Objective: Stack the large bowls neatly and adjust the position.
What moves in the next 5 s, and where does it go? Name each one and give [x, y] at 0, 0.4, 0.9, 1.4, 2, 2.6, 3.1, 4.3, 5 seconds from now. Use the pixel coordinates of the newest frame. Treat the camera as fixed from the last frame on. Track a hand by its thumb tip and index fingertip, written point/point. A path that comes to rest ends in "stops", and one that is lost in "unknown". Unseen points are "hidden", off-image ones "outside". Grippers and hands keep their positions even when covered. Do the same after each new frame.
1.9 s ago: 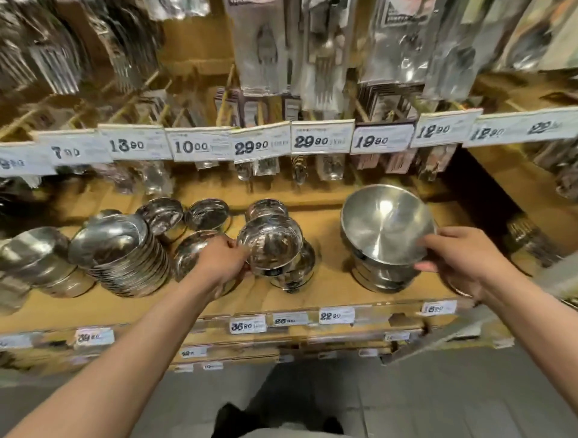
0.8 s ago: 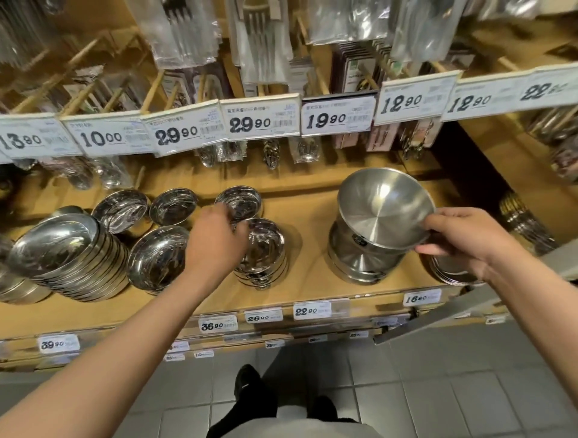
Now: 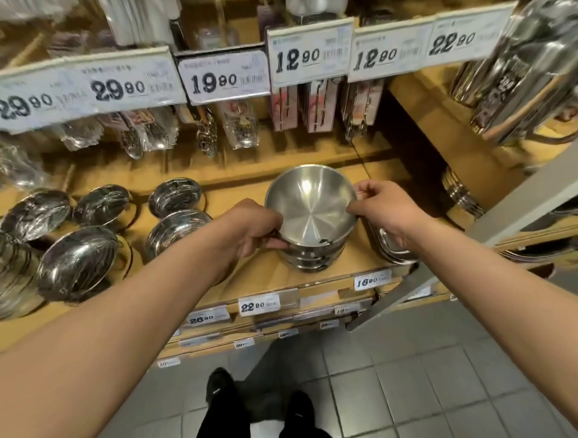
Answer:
large brushed steel bowl: [312, 208] [307, 218] [309, 218] [309, 218] [310, 218] [310, 218] [311, 218] [311, 194] [312, 195]
stack of large steel bowls: [312, 256] [312, 256] [312, 256] [312, 256] [312, 256] [312, 256] [311, 261] [315, 235] [315, 236]
left hand: [281, 229]/[278, 225] [276, 232]/[275, 236] [274, 227]/[277, 226] [273, 224]/[278, 227] [272, 228]/[280, 233] [271, 225]/[281, 223] [270, 219]/[284, 232] [274, 200]/[285, 212] [277, 197]/[276, 198]
right hand: [346, 211]/[343, 196] [343, 215]/[339, 216] [345, 221]/[343, 224] [345, 221]/[342, 223] [344, 220]/[343, 207] [343, 220]/[341, 204] [350, 211]/[335, 222] [345, 190]/[331, 199] [344, 192]/[333, 194]

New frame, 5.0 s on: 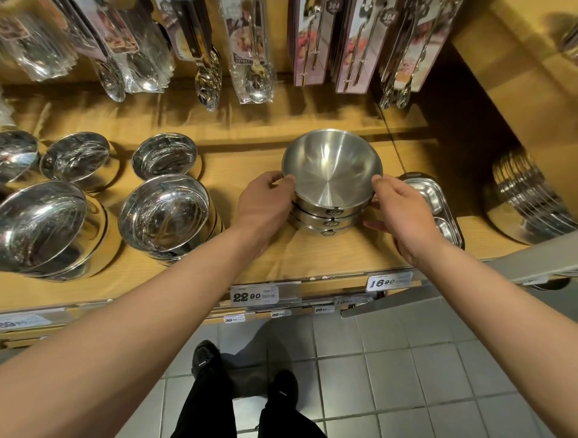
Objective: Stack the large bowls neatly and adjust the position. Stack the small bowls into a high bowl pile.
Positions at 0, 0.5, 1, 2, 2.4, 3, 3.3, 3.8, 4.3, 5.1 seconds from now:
small shiny steel bowl: [166, 157] [166, 157] [166, 157] [175, 128] [126, 120] [121, 124] [146, 129] [136, 156] [157, 185] [146, 203]
small shiny steel bowl: [79, 161] [79, 161] [79, 161] [79, 161] [79, 161] [79, 161] [116, 148] [71, 134] [5, 159] outside
left hand: [290, 171]/[287, 171] [140, 152]/[151, 150] outside outside [50, 154]/[45, 156] [74, 151]/[70, 169] [105, 163]/[108, 168] [57, 142]/[58, 145] outside outside
right hand: [375, 174]/[359, 175] [282, 154]/[271, 157] [188, 150]/[195, 149] [219, 136]/[217, 130] [177, 140]/[168, 125] [178, 140]/[156, 122] [197, 146]/[184, 126] [194, 167]/[179, 154] [203, 181]/[202, 179] [198, 183]/[193, 182]

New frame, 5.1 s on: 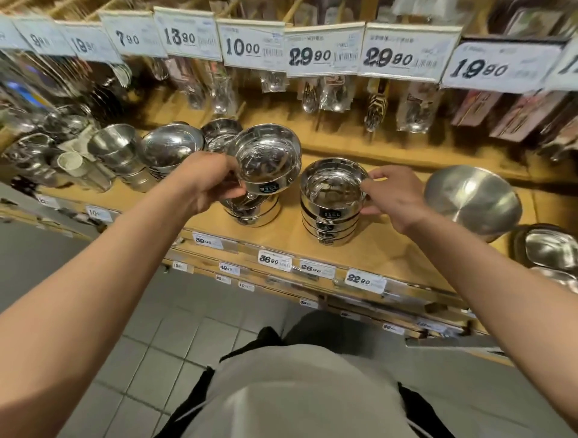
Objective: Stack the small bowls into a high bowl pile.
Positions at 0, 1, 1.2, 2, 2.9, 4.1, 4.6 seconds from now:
small shiny steel bowl: [330, 221] [330, 221] [330, 221] [330, 221] [339, 204] stops
short stack of small shiny bowls: [329, 236] [329, 236] [329, 236] [329, 236] [339, 219] stops
small shiny steel bowl: [333, 189] [333, 205] [327, 215] [327, 215] [341, 194] stops
small shiny steel bowl: [264, 160] [309, 162] [324, 165] [329, 178] [345, 159] stops
left hand: [237, 175]/[241, 172] [285, 178]/[291, 175] [295, 179]/[302, 179] [305, 175]/[303, 176] [316, 150]/[329, 168] [318, 147]/[333, 165] [318, 151]/[329, 176]
right hand: [362, 183]/[362, 182] [360, 182]/[360, 185] [380, 162]/[375, 182] [359, 176]/[362, 173] [372, 168]/[364, 173] [375, 159]/[368, 171] [375, 168]/[361, 175]

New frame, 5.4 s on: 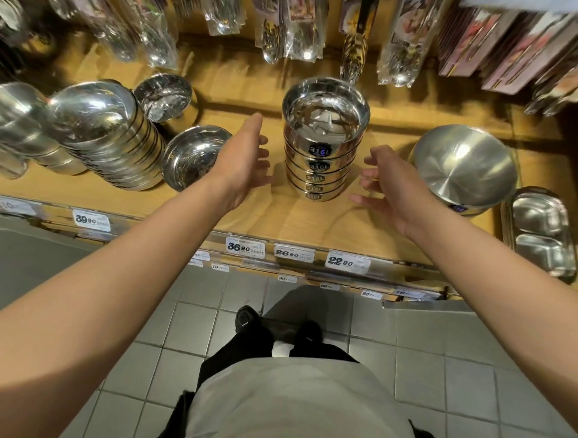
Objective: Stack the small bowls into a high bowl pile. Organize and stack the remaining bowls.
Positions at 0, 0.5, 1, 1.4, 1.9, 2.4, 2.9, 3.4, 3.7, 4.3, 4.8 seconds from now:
stack of medium shiny bowls: [196, 157] [196, 157] [196, 157] [196, 157] [204, 163] [211, 159] [213, 160] [213, 161] [210, 161] [205, 165] [205, 165]
left hand: [256, 116]/[273, 142] [198, 150]/[214, 165] [91, 166]/[110, 173] [143, 179]/[152, 181] [183, 171]/[178, 169] [188, 165]/[181, 160] [188, 162]/[183, 159] [188, 158]/[186, 154] [182, 153]/[182, 153] outside/[3, 82] outside
right hand: [371, 151]/[360, 159] [363, 177]/[350, 180] [265, 196]/[254, 187] [243, 184]/[250, 178] [232, 166]/[236, 157] [244, 164]/[243, 153] [245, 165]/[243, 158] [245, 166]/[244, 159] [240, 163]/[250, 157] [146, 98]/[159, 114] [172, 104]/[183, 109]

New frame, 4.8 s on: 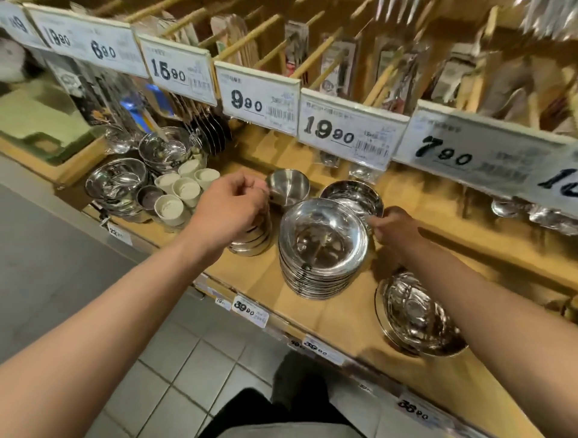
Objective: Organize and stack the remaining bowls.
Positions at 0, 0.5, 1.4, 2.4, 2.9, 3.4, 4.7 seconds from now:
medium shiny steel bowl: [352, 202] [370, 211] [438, 228] [429, 238] [430, 236] [457, 253] [437, 304]
small brushed steel bowl: [288, 188] [288, 188] [288, 188] [286, 188] [281, 158] [273, 149] [275, 226]
left hand: [261, 192]/[269, 194] [264, 184]/[273, 184] [283, 156]/[290, 153] [276, 181]/[272, 179] [265, 147]/[262, 152] [251, 139]/[254, 138] [243, 243]/[254, 237]
right hand: [366, 219]/[371, 223] [387, 223]/[393, 229] [462, 256]/[464, 257] [448, 269]/[445, 267] [450, 270]/[446, 268] [487, 291]/[482, 290] [493, 318]/[525, 315]

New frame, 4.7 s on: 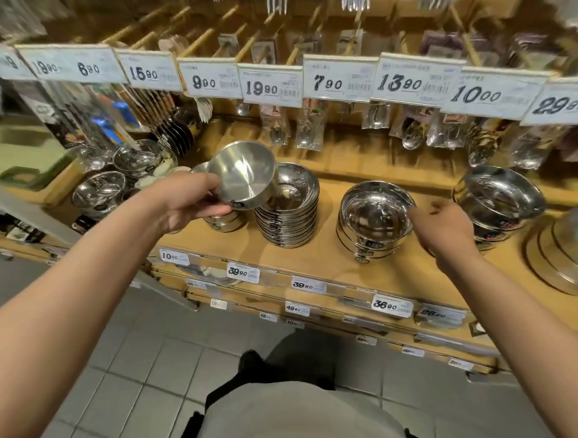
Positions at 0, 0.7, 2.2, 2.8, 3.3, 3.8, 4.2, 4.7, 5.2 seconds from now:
small brushed steel bowl: [242, 174] [199, 159] [207, 170] [201, 170] stops
left hand: [221, 193]/[229, 187] [180, 173]/[189, 174] [185, 165]/[194, 164] [238, 152]/[245, 147] [344, 207]/[342, 214] [352, 213]/[339, 207] [347, 212]/[340, 199] [353, 213]/[341, 199] [350, 215]/[340, 215]
right hand: [407, 205]/[431, 202] [209, 168]/[225, 160] [214, 173]/[225, 179] [331, 194]/[318, 198] [416, 222]/[412, 228] [402, 215]/[399, 217] [402, 224]/[397, 226] [405, 218]/[401, 211] [400, 221]/[397, 213]

